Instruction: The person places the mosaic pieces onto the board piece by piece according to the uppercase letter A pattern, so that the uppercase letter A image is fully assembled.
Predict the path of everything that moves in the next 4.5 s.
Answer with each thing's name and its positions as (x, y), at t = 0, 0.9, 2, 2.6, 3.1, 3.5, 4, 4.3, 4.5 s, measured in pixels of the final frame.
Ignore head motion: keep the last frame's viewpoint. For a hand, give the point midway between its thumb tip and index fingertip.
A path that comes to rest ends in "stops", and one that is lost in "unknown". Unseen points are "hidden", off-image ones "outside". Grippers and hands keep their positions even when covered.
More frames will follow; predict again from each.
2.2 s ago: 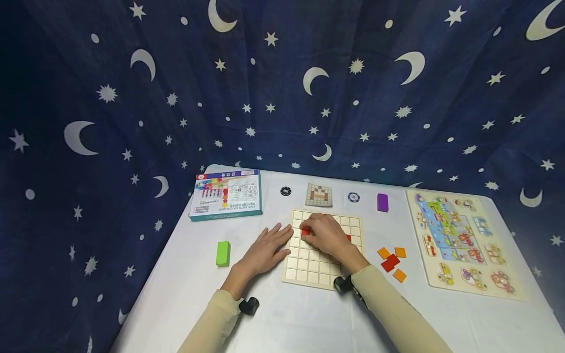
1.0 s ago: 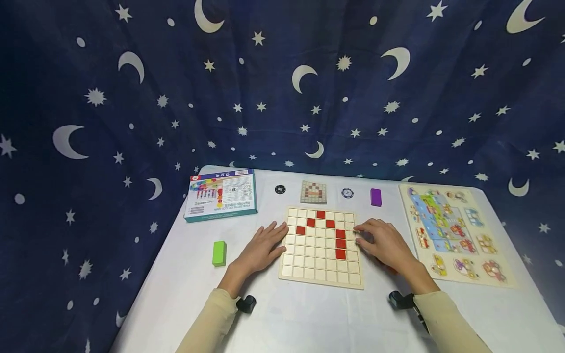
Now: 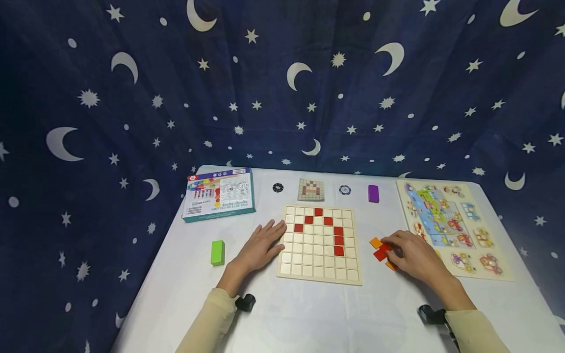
red square mosaic tile: (386, 249) (389, 250) (393, 244) (382, 236) (328, 230) (298, 232) (299, 236) stops
right hand: (388, 249) (393, 252) (394, 247) (383, 238) (328, 231) (298, 233) stops

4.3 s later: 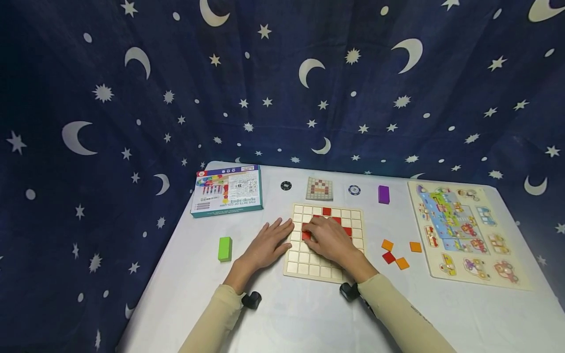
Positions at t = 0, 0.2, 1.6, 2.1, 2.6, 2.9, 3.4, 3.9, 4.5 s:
red square mosaic tile: (388, 258) (388, 258) (388, 258) (388, 258) (388, 258) (390, 257) (389, 258) (381, 254) (335, 244)
right hand: (305, 236) (305, 236) (313, 237) (345, 244) (388, 256) (393, 260) (391, 260) (383, 256) (336, 247)

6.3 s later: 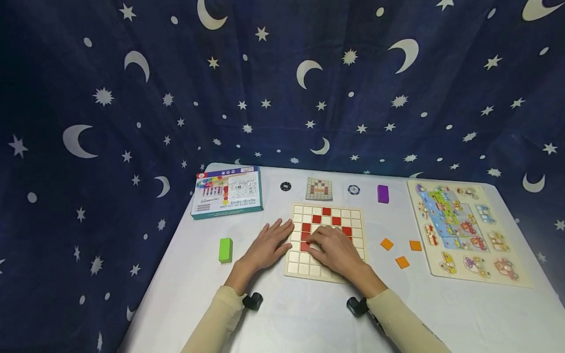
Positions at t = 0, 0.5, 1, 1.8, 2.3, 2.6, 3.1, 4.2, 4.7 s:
orange square mosaic tile: (387, 244) (387, 244) (387, 244) (385, 243) (364, 236) (341, 235) (319, 238) stops
right hand: (309, 247) (351, 241) (389, 244) (387, 246) (366, 238) (343, 237) (320, 239) stops

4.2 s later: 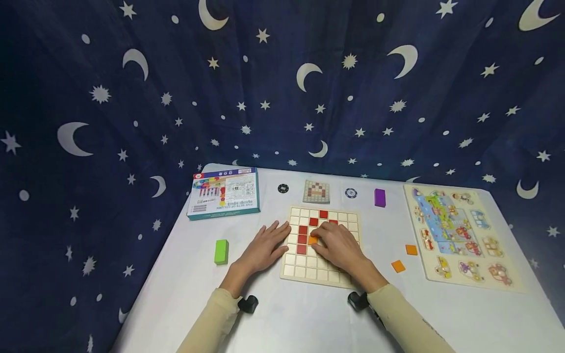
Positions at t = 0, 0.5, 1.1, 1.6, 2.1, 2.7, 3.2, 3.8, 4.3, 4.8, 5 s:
orange square mosaic tile: (398, 266) (398, 266) (397, 266) (397, 266) (400, 266) (395, 262) (369, 251) (333, 241) (323, 241) stops
right hand: (314, 242) (317, 242) (355, 248) (393, 264) (401, 271) (398, 267) (372, 253) (333, 243) (324, 243) stops

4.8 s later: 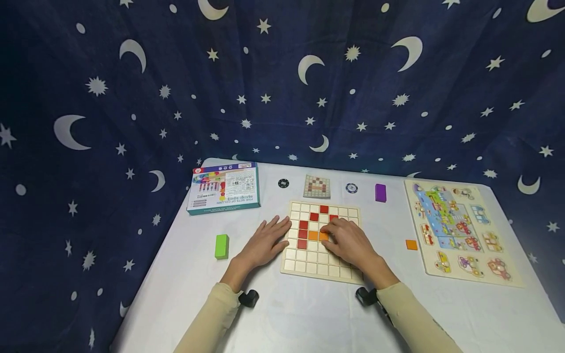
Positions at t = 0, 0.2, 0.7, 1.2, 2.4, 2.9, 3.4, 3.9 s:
orange square mosaic tile: (411, 244) (411, 244) (411, 244) hidden (403, 243) (362, 233) (335, 236) (335, 238)
right hand: (325, 238) (327, 238) (344, 238) (389, 240) (403, 245) (364, 233) (335, 238) (335, 239)

